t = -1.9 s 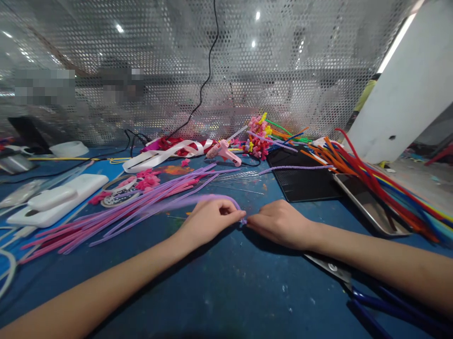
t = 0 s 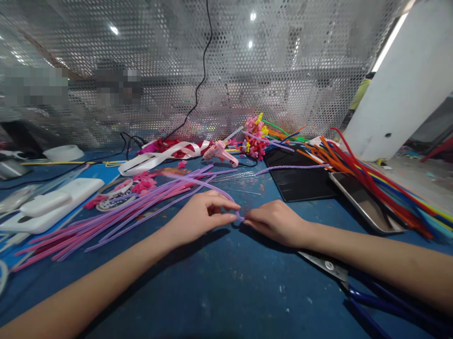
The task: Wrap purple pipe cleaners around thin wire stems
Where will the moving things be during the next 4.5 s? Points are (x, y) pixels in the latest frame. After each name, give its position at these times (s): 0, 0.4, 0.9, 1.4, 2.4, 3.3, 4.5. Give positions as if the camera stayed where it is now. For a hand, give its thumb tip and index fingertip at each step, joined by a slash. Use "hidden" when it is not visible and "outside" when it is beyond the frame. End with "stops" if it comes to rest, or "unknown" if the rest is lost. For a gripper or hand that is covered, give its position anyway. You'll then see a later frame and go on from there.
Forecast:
purple pipe cleaner on thin wire stem: (232, 202) (237, 225) (235, 206) (225, 226) (229, 233) (227, 212) (229, 216)
left hand: (236, 215)/(240, 211) (227, 224)/(232, 227) (240, 216)/(227, 224) (229, 220)/(238, 224) (227, 227)/(240, 223) (230, 210)/(224, 212) (230, 214)/(224, 216)
right hand: (245, 223)/(248, 227) (245, 227)/(248, 230) (247, 225)/(250, 229) (247, 226)/(247, 232) (248, 226)/(244, 228) (249, 226)/(245, 227) (258, 246)/(249, 245)

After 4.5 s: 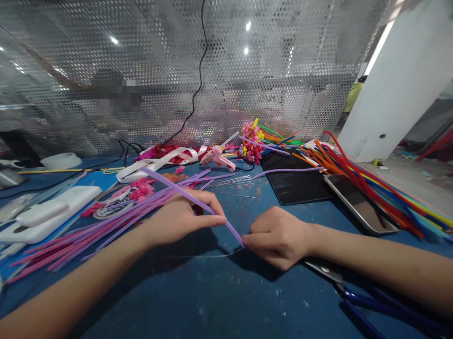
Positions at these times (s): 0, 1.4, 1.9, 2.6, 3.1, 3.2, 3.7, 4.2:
purple pipe cleaner on thin wire stem: (225, 221) (258, 230) (247, 215) (260, 217) (305, 248) (325, 237) (307, 232) (285, 240)
smartphone: (360, 203) (360, 203) (360, 203) (360, 203) (360, 203) (360, 203) (360, 196) (326, 193)
left hand: (226, 219)/(221, 221) (252, 233)/(250, 236) (246, 218)/(246, 218) (258, 312)/(261, 293) (302, 266)/(303, 264) (320, 258)/(316, 258) (298, 254)/(300, 257) (275, 255)/(280, 269)
right hand: (254, 250)/(246, 250) (293, 240)/(282, 245) (281, 247)/(272, 251) (291, 230)/(284, 243) (322, 243)/(312, 242) (342, 236)/(335, 225) (361, 214)/(373, 188) (305, 212)/(312, 182)

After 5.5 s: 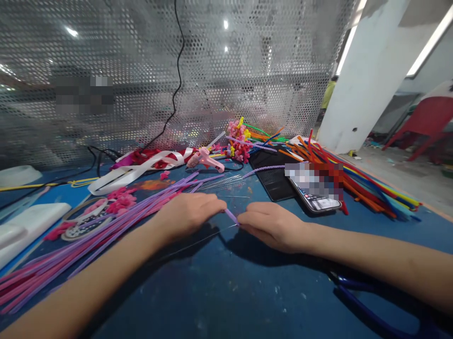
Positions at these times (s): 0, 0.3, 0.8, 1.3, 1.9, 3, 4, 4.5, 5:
purple pipe cleaner on thin wire stem: (231, 217) (242, 204) (232, 211) (243, 204) (241, 210) (240, 205) (234, 235) (240, 214) (241, 206)
left hand: (217, 210)/(225, 212) (228, 217)/(231, 216) (217, 204)/(225, 204) (231, 217)/(234, 213) (234, 218)/(237, 227) (226, 214)/(234, 207) (225, 223)/(227, 234) (230, 223)/(235, 220) (228, 226)/(235, 217)
right hand: (244, 226)/(238, 227) (250, 202)/(242, 205) (247, 217)/(240, 221) (252, 203)/(248, 212) (254, 207)/(242, 209) (249, 205)/(242, 209) (251, 245)/(244, 250) (251, 213)/(241, 219) (250, 199)/(241, 202)

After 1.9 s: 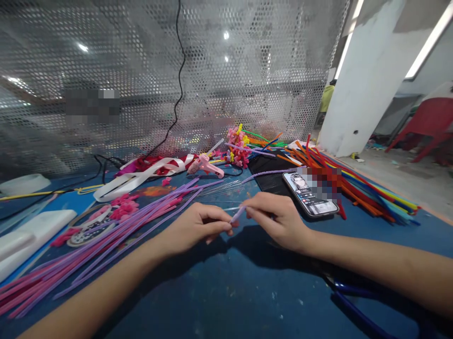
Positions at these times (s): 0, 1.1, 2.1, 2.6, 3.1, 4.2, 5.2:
purple pipe cleaner on thin wire stem: (238, 215) (236, 210) (230, 239) (236, 219) (237, 212) (239, 215) (237, 210)
left hand: (232, 223)/(234, 232) (222, 220)/(231, 213) (221, 228)/(224, 239) (226, 228)/(231, 225) (224, 231)/(231, 222) (231, 232)/(237, 227) (230, 229)/(235, 223)
right hand: (249, 212)/(238, 214) (245, 210)/(239, 214) (245, 250)/(238, 254) (247, 218)/(238, 224) (246, 205)/(237, 207) (242, 207)/(241, 211) (246, 203)/(241, 207)

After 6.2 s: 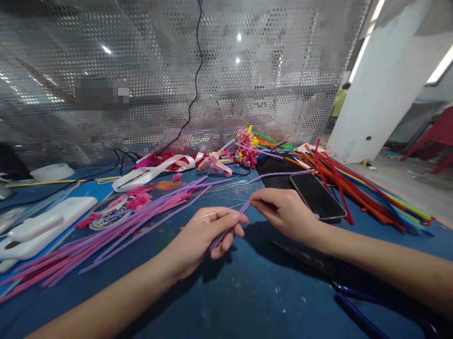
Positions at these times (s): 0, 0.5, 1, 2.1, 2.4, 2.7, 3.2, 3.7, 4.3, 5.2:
purple pipe cleaner on thin wire stem: (243, 208) (244, 225) (245, 216) (247, 214) (243, 222) (244, 221) (242, 227) (245, 229) (243, 230) (243, 238)
left hand: (243, 215)/(247, 225) (239, 229)/(242, 236) (235, 224)/(239, 220) (240, 229)/(244, 223) (232, 225)/(239, 221) (236, 227)/(241, 230) (233, 222)/(237, 220) (237, 240)/(241, 234) (236, 236)/(240, 229) (232, 233)/(240, 229)
right hand: (254, 204)/(248, 209) (252, 224)/(250, 230) (252, 211)/(243, 210) (253, 206)/(248, 210) (255, 223)/(253, 228) (253, 227)/(248, 227) (250, 232)/(251, 232) (254, 226)/(253, 229) (253, 229)/(247, 229) (254, 246)/(251, 247)

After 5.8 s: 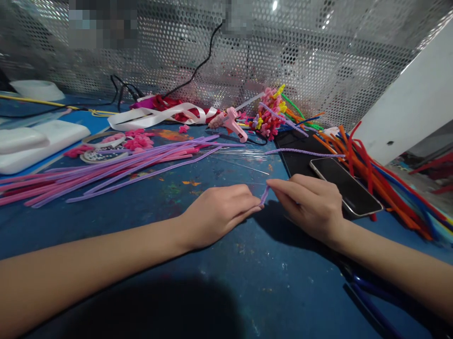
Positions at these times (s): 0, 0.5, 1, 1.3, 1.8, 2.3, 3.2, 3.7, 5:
purple pipe cleaner on thin wire stem: (265, 196) (262, 204) (260, 198) (265, 205) (267, 195) (258, 199) (266, 199) (272, 199) (264, 195)
left hand: (259, 211)/(263, 210) (255, 201)/(258, 201) (252, 202)/(257, 197) (256, 204)/(261, 206) (266, 211)/(265, 222) (249, 196)/(256, 193) (258, 214)/(262, 212) (266, 203)/(268, 208) (268, 203)/(261, 217)
right hand: (277, 193)/(267, 187) (273, 212)/(268, 209) (275, 200)/(264, 197) (277, 212)/(272, 209) (280, 196)/(275, 190) (269, 211)/(263, 204) (278, 200)/(268, 196) (284, 201)/(277, 203) (276, 199)/(271, 195)

